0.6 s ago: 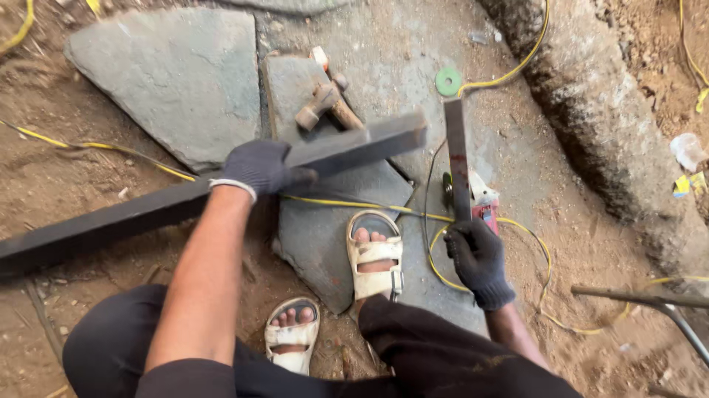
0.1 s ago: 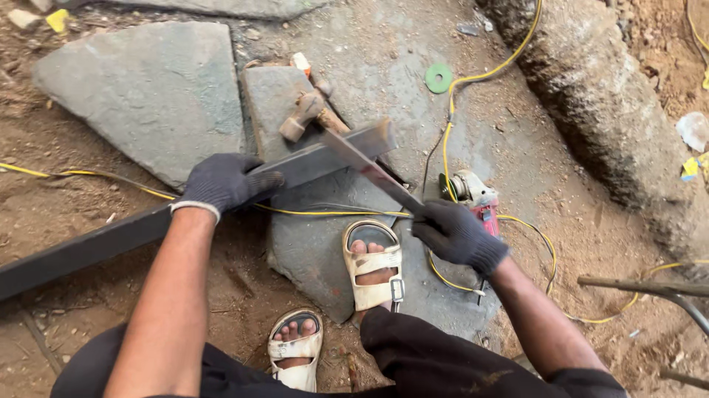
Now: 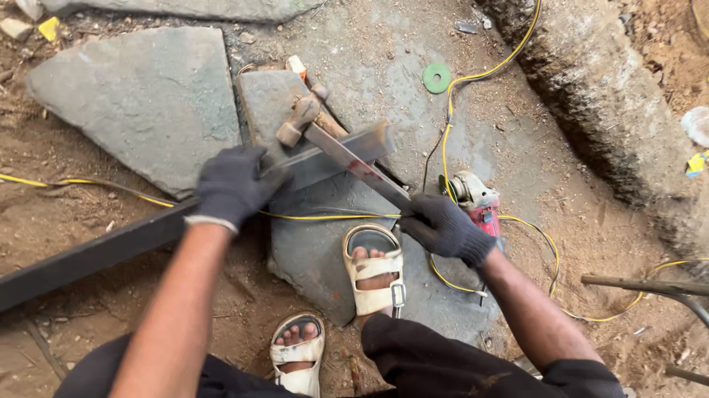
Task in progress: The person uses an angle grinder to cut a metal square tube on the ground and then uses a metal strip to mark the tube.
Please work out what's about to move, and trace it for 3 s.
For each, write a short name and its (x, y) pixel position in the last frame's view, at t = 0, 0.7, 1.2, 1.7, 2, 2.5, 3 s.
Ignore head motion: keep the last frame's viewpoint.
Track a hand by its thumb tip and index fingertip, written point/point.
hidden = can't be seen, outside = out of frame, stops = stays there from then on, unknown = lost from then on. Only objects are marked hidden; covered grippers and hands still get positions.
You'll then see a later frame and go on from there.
long dark metal square tube: (175, 221) (232, 208) (222, 223) (210, 244) (209, 243) (208, 236) (208, 236)
flat metal strip with red marks: (357, 168) (321, 177) (325, 177) (326, 177) (326, 179) (333, 177) (329, 202)
left hand: (290, 175)/(266, 161) (307, 163)/(286, 172) (307, 159)/(285, 172) (308, 163)/(271, 175) (311, 165)/(242, 163) (341, 183)/(319, 164) (325, 195)/(307, 189)
right hand: (403, 227)/(406, 225) (385, 210)/(385, 210) (392, 206)/(392, 202) (394, 195)/(397, 189) (397, 192)/(397, 186) (398, 189)/(399, 184) (382, 213)/(385, 206)

